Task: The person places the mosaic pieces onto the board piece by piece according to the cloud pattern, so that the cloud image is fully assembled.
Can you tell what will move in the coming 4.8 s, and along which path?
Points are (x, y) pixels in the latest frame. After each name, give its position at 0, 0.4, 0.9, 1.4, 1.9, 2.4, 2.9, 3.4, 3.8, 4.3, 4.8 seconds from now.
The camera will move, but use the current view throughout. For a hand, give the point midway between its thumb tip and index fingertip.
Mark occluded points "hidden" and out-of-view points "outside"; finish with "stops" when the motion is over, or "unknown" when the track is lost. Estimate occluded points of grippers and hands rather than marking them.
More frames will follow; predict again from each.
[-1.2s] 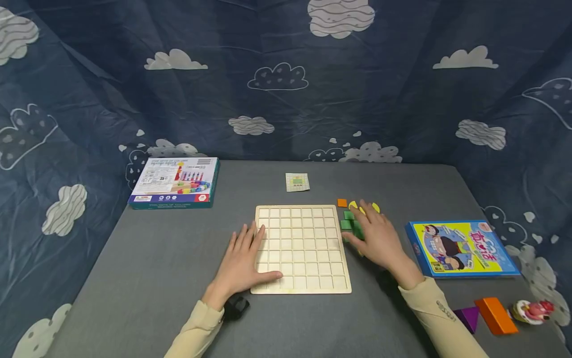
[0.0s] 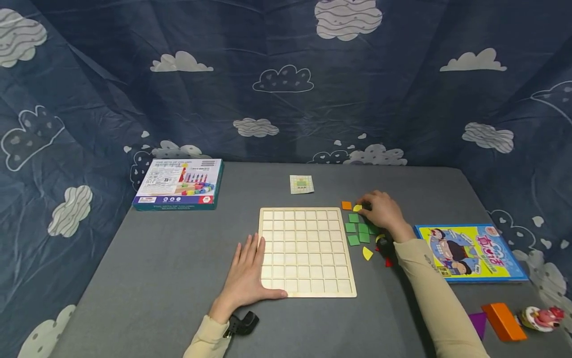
yellow quarter-circle tile: (357, 208) (360, 208) (340, 211) (301, 221) (291, 225) stops
right hand: (365, 208) (368, 209) (348, 212) (312, 220) (300, 221) (299, 222) (300, 223) (328, 209) (350, 203) stops

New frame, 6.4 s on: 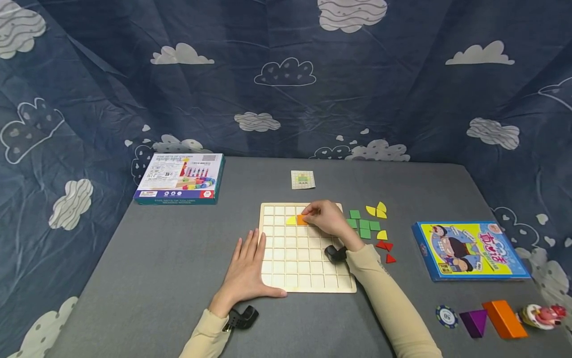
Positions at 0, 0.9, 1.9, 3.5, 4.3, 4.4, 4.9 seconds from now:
yellow quarter-circle tile: (382, 206) (382, 206) (381, 205) (332, 209) (312, 220) stops
right hand: (310, 217) (327, 209) (388, 206) (339, 209) (320, 217) stops

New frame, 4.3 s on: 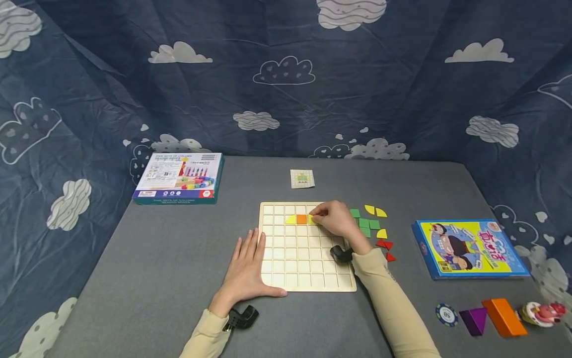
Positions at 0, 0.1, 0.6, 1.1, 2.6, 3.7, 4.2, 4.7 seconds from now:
yellow quarter-circle tile: (382, 234) (382, 234) (382, 234) (382, 234) (382, 234) (344, 227) (292, 228) (279, 229)
right hand: (319, 216) (319, 216) (320, 217) (326, 220) (387, 234) (353, 225) (303, 226) (289, 226)

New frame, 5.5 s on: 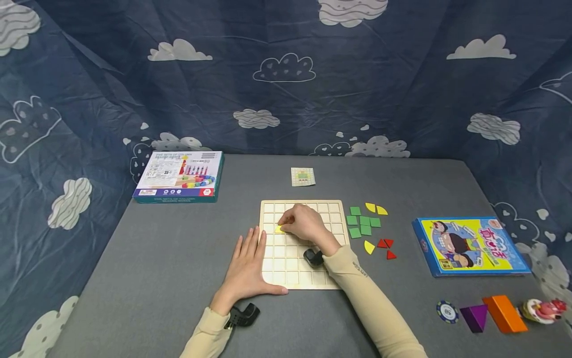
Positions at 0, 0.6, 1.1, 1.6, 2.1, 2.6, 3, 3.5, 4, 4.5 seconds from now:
green square tile: (355, 233) (355, 233) (355, 232) (355, 232) (358, 234) (359, 236) (356, 233) (313, 226) (293, 226) (291, 228)
right hand: (289, 226) (297, 226) (342, 221) (361, 229) (362, 234) (363, 236) (361, 231) (324, 224) (302, 223) (300, 225)

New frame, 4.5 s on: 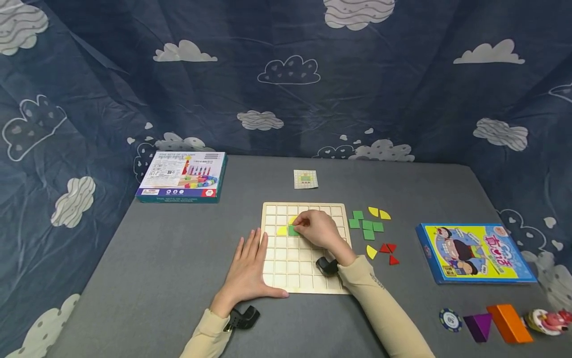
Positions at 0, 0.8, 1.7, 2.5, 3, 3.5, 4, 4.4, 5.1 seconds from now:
green square tile: (354, 223) (354, 223) (354, 224) (355, 226) (327, 229) (308, 229) stops
right hand: (302, 227) (310, 232) (359, 222) (361, 226) (337, 228) (318, 229) (314, 228) (314, 229) (337, 219)

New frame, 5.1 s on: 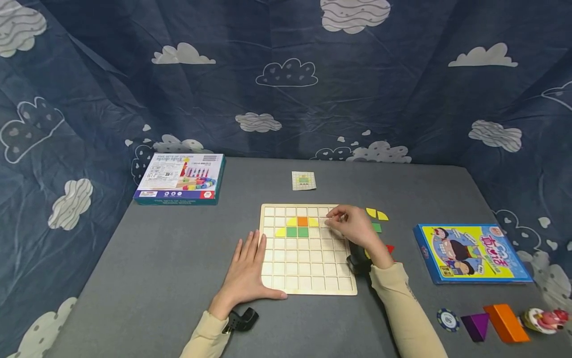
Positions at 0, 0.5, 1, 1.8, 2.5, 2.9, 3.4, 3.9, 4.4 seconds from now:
green square tile: (356, 216) (356, 216) (355, 216) (354, 215) (319, 229) (314, 231) stops
right hand: (335, 220) (361, 212) (363, 214) (360, 215) (330, 227) (324, 228) (324, 229) (325, 230) (341, 224)

